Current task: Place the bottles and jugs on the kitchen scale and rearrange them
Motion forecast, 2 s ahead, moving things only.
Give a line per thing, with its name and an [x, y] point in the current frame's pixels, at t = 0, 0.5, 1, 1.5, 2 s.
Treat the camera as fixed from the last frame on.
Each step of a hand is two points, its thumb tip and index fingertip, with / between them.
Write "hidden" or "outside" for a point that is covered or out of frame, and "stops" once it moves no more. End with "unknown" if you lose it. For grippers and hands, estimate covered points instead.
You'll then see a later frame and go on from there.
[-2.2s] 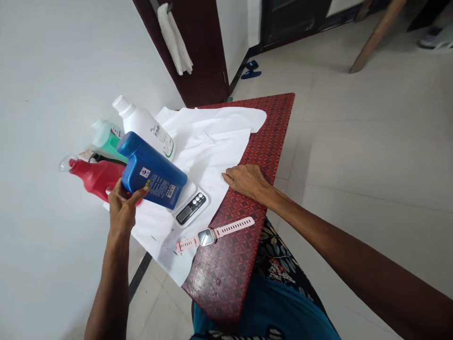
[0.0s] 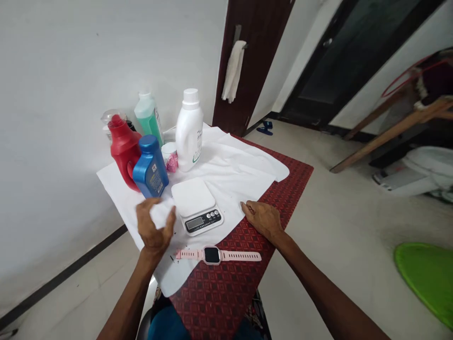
white jug with green label: [189, 132] [189, 132] [189, 135] [209, 145] [249, 133]
left hand: [171, 206]/[160, 200] [113, 185]/[107, 186] [125, 180]/[109, 181] [125, 176]/[107, 187] [126, 180]/[106, 187]
right hand: [241, 205]/[246, 216] [193, 164]/[203, 165] [170, 141]/[175, 153] [208, 136]/[217, 149] [254, 139]/[263, 163]

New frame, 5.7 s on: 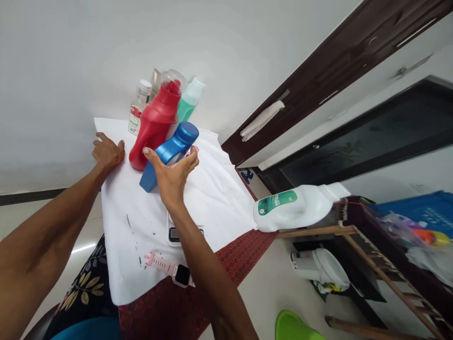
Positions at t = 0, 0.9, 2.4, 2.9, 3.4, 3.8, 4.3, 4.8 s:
blue detergent bottle: [168, 153] [202, 160] [220, 181] [268, 186] [275, 184] [267, 186] stops
pack of wet wipes: [188, 154] [188, 154] [188, 154] [188, 154] [188, 154] [188, 154] [185, 152] [198, 182]
right hand: [147, 148]/[192, 142] [210, 160]/[216, 160] [217, 194]/[226, 190] [264, 187]/[274, 190] [258, 183]/[281, 192] [182, 137]/[205, 145] [182, 150]/[194, 149] [200, 188]/[208, 172]

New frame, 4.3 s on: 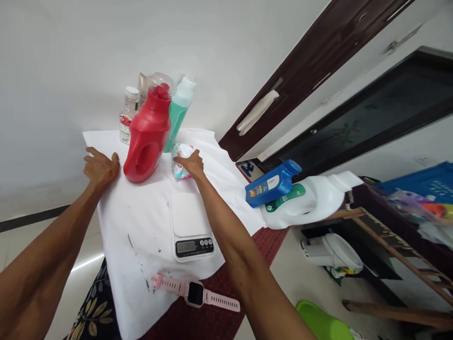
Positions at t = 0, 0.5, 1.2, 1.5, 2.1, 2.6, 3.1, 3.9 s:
pack of wet wipes: [182, 161] [204, 194] [196, 208] [198, 207] [259, 223] stops
red detergent jug: [148, 135] [148, 135] [148, 135] [148, 135] [148, 135] [148, 135] [158, 147] [237, 200]
right hand: [179, 156]/[191, 154] [202, 198]/[209, 179] [201, 218]/[219, 186] [202, 218]/[216, 198] [253, 217]/[274, 215] [123, 153]/[134, 155] [158, 138]/[159, 170] [268, 216]/[252, 247]

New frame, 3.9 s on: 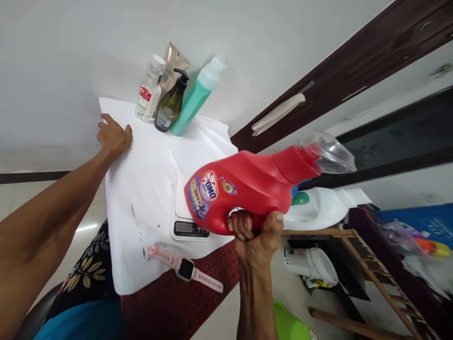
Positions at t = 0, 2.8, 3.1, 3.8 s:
red detergent jug: [248, 189] [288, 157] stops
translucent jug of green liquid: [197, 96] [198, 88] [202, 94] [239, 123]
right hand: [281, 207]/[254, 235] [185, 94]/[192, 101] [192, 99]/[191, 109] [236, 126]/[235, 147]

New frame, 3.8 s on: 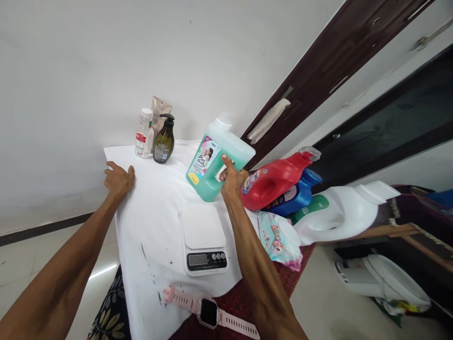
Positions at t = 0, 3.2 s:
translucent jug of green liquid: [217, 160] [282, 210]
right hand: [223, 153]/[230, 170] [262, 195]/[286, 190]

